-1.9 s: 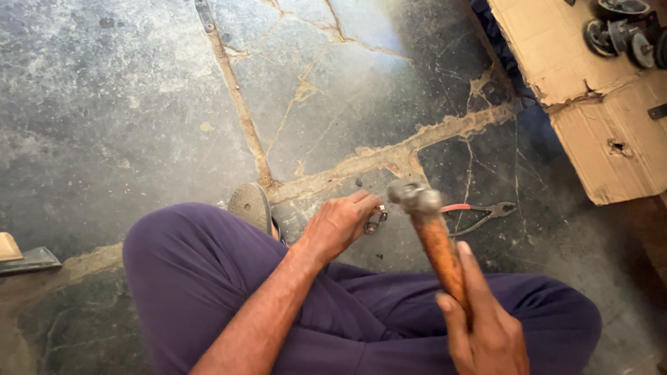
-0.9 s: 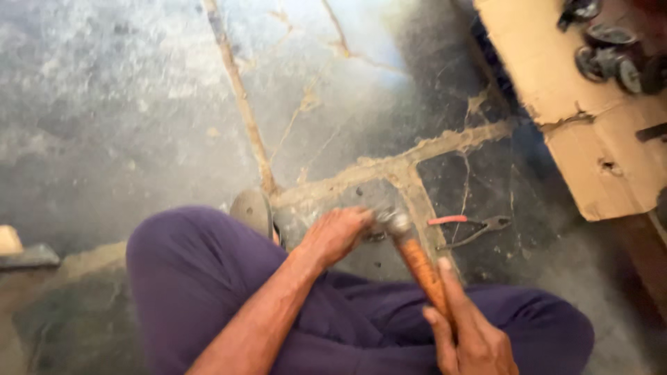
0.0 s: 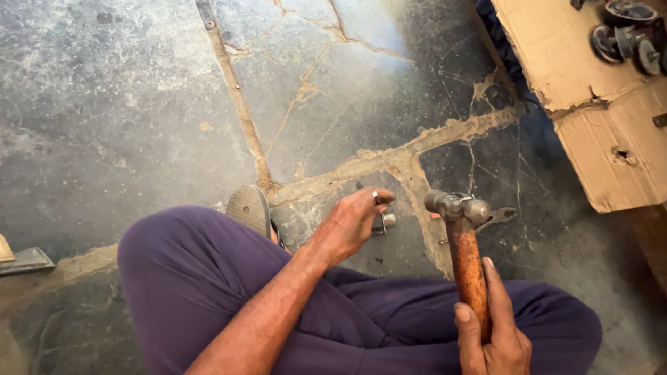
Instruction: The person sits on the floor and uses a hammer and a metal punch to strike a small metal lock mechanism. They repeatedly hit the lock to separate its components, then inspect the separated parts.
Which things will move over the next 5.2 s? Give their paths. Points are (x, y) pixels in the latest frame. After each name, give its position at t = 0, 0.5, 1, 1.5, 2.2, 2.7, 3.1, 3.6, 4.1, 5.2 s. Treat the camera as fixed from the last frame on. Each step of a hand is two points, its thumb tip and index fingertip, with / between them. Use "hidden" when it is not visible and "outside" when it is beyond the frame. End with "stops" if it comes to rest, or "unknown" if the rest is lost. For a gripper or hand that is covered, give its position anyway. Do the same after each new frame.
ball-peen hammer with wooden handle: (467, 262) (465, 261) (450, 247) (438, 209) (427, 172) (403, 194) (403, 194) (403, 194) (403, 196) (510, 231)
thin metal punch: (374, 201) (384, 202) (393, 209) (394, 211) (348, 165) (359, 169) (360, 168) (365, 185) (374, 192) (390, 206)
left hand: (380, 207)/(390, 195) (384, 210)/(393, 202) (380, 217)/(393, 208) (376, 222)/(393, 209) (347, 184)/(346, 173) (359, 180)/(356, 174) (363, 167)/(360, 169) (368, 188)/(366, 182) (379, 197)/(375, 192) (384, 214)/(383, 206)
right hand: (462, 305)/(492, 265) (459, 303)/(489, 262) (456, 293)/(475, 241) (496, 313)/(526, 278) (427, 203)/(445, 172) (385, 249)/(386, 198) (356, 228)/(385, 213) (417, 206)/(432, 201) (402, 220)/(420, 207) (503, 265)/(511, 236)

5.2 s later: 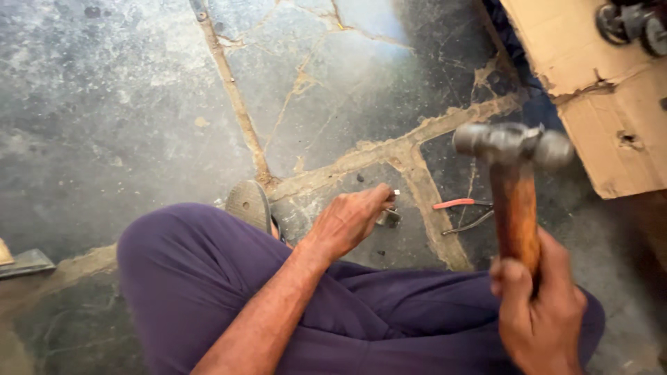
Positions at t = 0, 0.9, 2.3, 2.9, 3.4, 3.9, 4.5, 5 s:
ball-peen hammer with wooden handle: (516, 221) outside (408, 191) (407, 182) (475, 241) (443, 236) (462, 232) (426, 165)
thin metal punch: (391, 198) (389, 196) (376, 178) (387, 193) (395, 194) (390, 195) (393, 195) (389, 181)
left hand: (386, 207)/(384, 198) (383, 204)/(381, 196) (384, 185)/(381, 177) (383, 200)/(385, 192) (391, 202)/(393, 193) (384, 199)/(397, 191) (378, 199)/(392, 192) (385, 189)/(388, 180)
right hand: (508, 255)/(516, 226) (526, 290)/(568, 252) (412, 216)/(428, 194) (414, 205)/(426, 185) (471, 277)/(508, 225) (451, 279)/(469, 230) (465, 269)/(489, 233) (424, 182)/(443, 147)

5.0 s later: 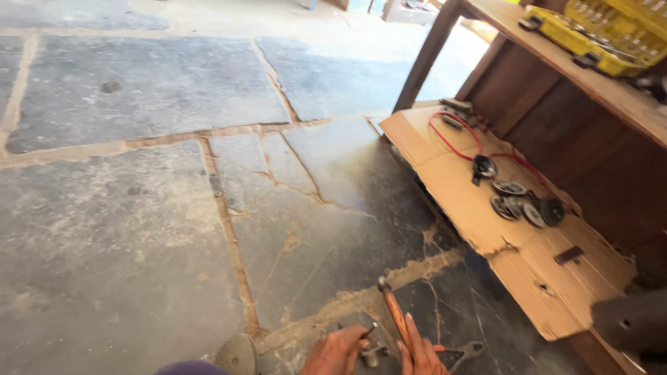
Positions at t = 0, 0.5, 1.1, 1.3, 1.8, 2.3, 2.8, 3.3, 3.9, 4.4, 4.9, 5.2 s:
ball-peen hammer with wooden handle: (397, 316) (386, 333) (387, 339) (387, 339) (387, 339) (387, 339) (387, 339) (387, 339) (377, 347) (468, 368) outside outside
thin metal punch: (367, 333) (362, 303) (364, 298) (358, 300) (341, 306) (339, 311) (344, 317) (362, 342) (368, 361) (370, 350) (362, 338) (367, 347)
left hand: (364, 342)/(365, 332) (364, 311)/(360, 302) (366, 308)/(363, 298) (360, 307)/(360, 295) (345, 310)/(344, 303) (344, 315)/(344, 307) (350, 319)/(351, 313) (369, 350)/(368, 344) (370, 370)/(370, 360) (369, 356)/(367, 349) (364, 345)/(369, 335) (370, 353)/(374, 341)
right hand: (397, 333)/(409, 300) (377, 323)/(382, 297) (366, 310)/(394, 284) (368, 312)/(399, 284) outside/(391, 338) outside/(377, 351) outside/(376, 343) outside/(375, 339) (375, 372)/(389, 342) outside outside outside

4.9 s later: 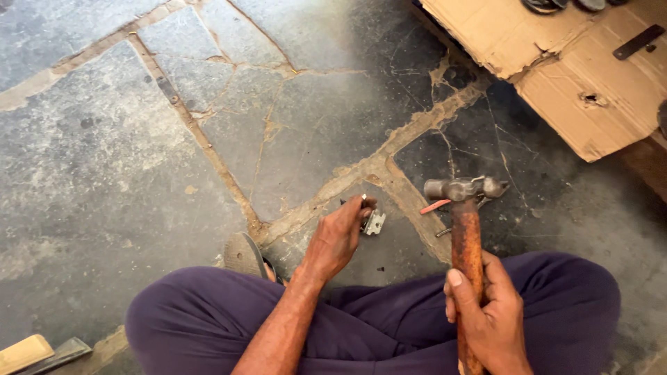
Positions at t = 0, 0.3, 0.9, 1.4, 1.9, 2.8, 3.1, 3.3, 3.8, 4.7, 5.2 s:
ball-peen hammer with wooden handle: (466, 253) (465, 256) (459, 259) (454, 260) (452, 259) (465, 250) (450, 231) (427, 232) (427, 227) (476, 237) (433, 235)
thin metal punch: (363, 205) (370, 212) (359, 201) (345, 192) (360, 196) (376, 201) (378, 203) (378, 205) (380, 205) (373, 200) (381, 207)
left hand: (366, 211)/(370, 200) (374, 217)/(378, 205) (364, 212)/(365, 206) (352, 201)/(351, 199) (363, 203)/(365, 194) (374, 208)/(375, 204) (374, 211)/(378, 205) (374, 212)/(380, 205) (374, 213)/(377, 208) (373, 210)/(372, 209) (374, 215)/(380, 208)
right hand: (452, 274)/(456, 253) (451, 276)/(453, 258) (447, 280)/(448, 260) (443, 281)/(444, 259) (442, 279)/(446, 258) (458, 277)/(470, 249) (451, 263)/(465, 209) (435, 263)/(442, 207) (435, 261)/(441, 204) (467, 264)/(490, 216) (438, 266)/(447, 216)

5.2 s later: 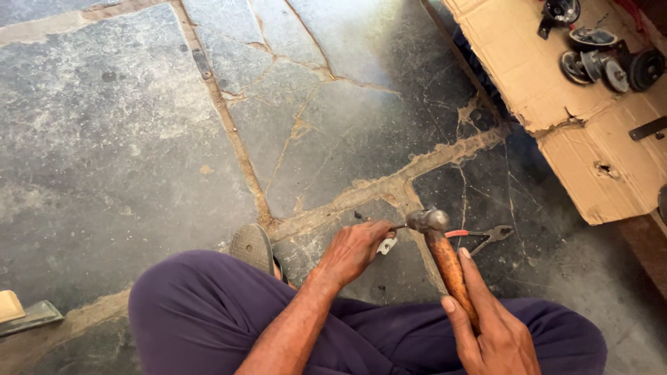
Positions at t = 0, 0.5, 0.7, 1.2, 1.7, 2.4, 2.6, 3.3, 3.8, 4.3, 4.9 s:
ball-peen hammer with wooden handle: (448, 267) (659, 318) (442, 273) (416, 220) (403, 236) (403, 236) (403, 236) (403, 236) (403, 236) (403, 238) (497, 232)
thin metal punch: (394, 228) (395, 229) (391, 230) (392, 226) (412, 244) (421, 241) (418, 248) (364, 200) (374, 227) (378, 228) (383, 232)
left hand: (386, 235)/(392, 228) (386, 236)/(393, 229) (386, 236)/(391, 230) (390, 243)/(385, 225) (387, 260)/(383, 223) (388, 261)/(387, 219) (394, 254)/(403, 234) (372, 211)/(372, 203) (383, 237)/(382, 227) (384, 237)/(380, 231) (381, 241)/(380, 235)
right hand: (449, 297)/(465, 251) (514, 323)/(561, 284) (446, 302)/(464, 248) (415, 239)/(428, 206) (403, 252)/(406, 234) (421, 243)/(417, 236) (412, 248)/(408, 238) (371, 258)/(383, 255) (375, 274)/(382, 262) (394, 264)/(412, 235) (473, 244)/(484, 233)

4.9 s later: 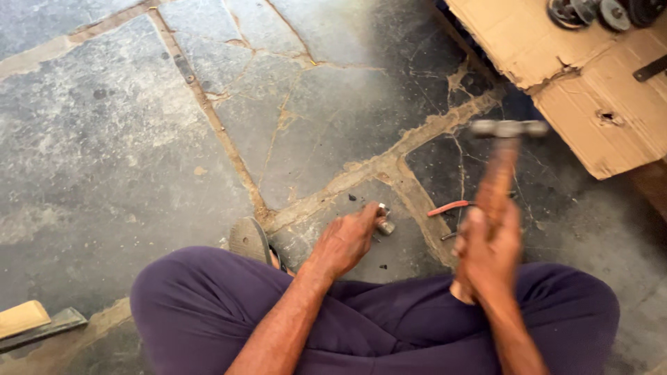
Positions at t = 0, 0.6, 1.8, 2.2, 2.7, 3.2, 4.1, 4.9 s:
ball-peen hammer with wooden handle: (493, 196) (444, 264) (455, 261) (529, 276) (456, 257) (430, 248) (469, 245) (498, 251)
left hand: (377, 219)/(376, 214) (370, 230)/(377, 219) (372, 224)/(378, 215) (376, 222)/(378, 215) stops
right hand: (471, 212)/(483, 200) (445, 295)/(461, 240) (454, 296)/(477, 244) (507, 294)/(573, 240) (456, 290)/(479, 236) (442, 286)/(453, 225) (472, 281)/(495, 228) (476, 278)/(512, 225)

